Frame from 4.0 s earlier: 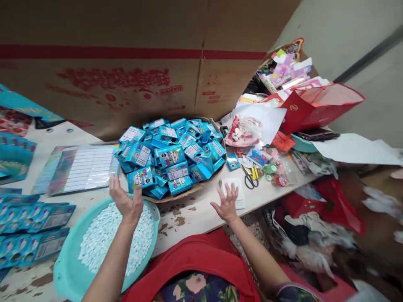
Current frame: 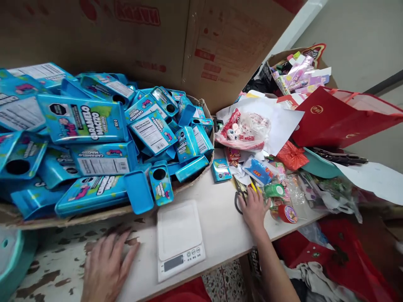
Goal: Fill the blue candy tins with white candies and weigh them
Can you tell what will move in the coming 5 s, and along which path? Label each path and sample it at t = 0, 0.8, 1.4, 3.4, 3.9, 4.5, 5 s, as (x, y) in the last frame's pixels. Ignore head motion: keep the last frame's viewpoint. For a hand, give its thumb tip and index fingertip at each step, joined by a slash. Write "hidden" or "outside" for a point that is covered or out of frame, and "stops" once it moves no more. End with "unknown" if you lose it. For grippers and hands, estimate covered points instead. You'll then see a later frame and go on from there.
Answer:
blue candy tin: (221, 169) (221, 169) (221, 169) hidden hidden (222, 201) (222, 199)
cardboard tray of blue tins: (104, 147) (104, 147) (104, 147) (99, 155) (101, 158) (66, 171) (66, 171)
left hand: (130, 251)/(129, 233) (137, 241)/(131, 226) (139, 241)/(134, 227) (54, 211)/(12, 207) (52, 200)/(12, 196) (70, 227)/(38, 215) outside
right hand: (240, 196)/(247, 188) (237, 197)/(244, 191) (196, 280)/(200, 279) unknown

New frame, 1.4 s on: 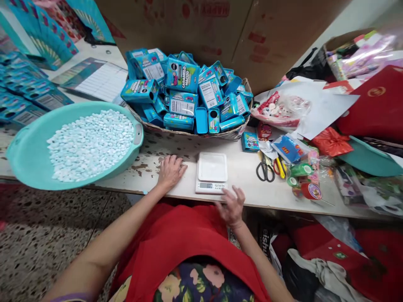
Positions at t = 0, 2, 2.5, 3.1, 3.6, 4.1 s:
blue candy tin: (250, 141) hidden hidden (246, 164) (246, 164) (249, 168)
cardboard tray of blue tins: (186, 96) (186, 95) (189, 93) (183, 88) stops
left hand: (185, 167)/(182, 160) (157, 124)/(139, 120) (155, 120)/(138, 116) (160, 137)/(146, 129) (128, 159)/(122, 150) (122, 164)/(123, 156)

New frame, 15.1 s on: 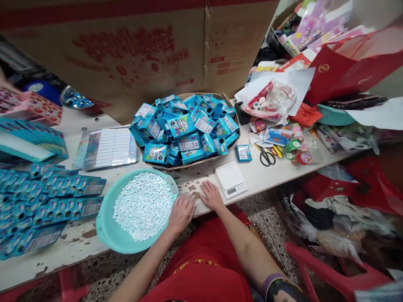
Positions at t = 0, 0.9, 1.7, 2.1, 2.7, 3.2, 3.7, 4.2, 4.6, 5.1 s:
blue candy tin: (244, 153) (244, 153) (244, 153) (244, 153) (242, 153) (245, 165) (242, 171) stops
left hand: (194, 206)/(195, 199) (181, 198)/(177, 188) (205, 172)/(205, 161) (204, 168)/(204, 161) (211, 183)/(215, 176) (219, 185)/(212, 180) (219, 182)/(213, 179) (213, 190)/(211, 184) (205, 188)/(205, 185) (206, 191)/(207, 189)
right hand: (200, 195)/(200, 185) (201, 205)/(199, 187) (228, 183)/(224, 179) (243, 168)/(242, 165) (234, 154)/(247, 145) (240, 168)/(249, 155) (238, 173)/(245, 161) (243, 174)/(254, 161) (244, 177)/(251, 167) (244, 177)/(251, 167)

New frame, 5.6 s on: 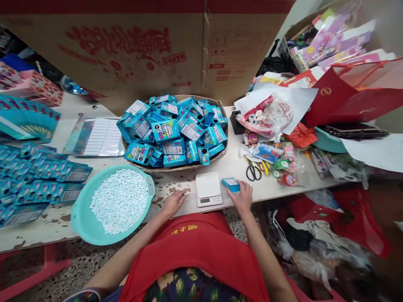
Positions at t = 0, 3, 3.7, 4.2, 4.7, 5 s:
stool with tan studded seat: hidden (234, 284) (246, 292) (252, 274) (244, 260) hidden
right hand: (229, 187)/(238, 180) (221, 233)/(231, 228) (236, 250)/(238, 241) (252, 218)/(251, 217) (233, 191)/(236, 185) (217, 203)/(224, 193)

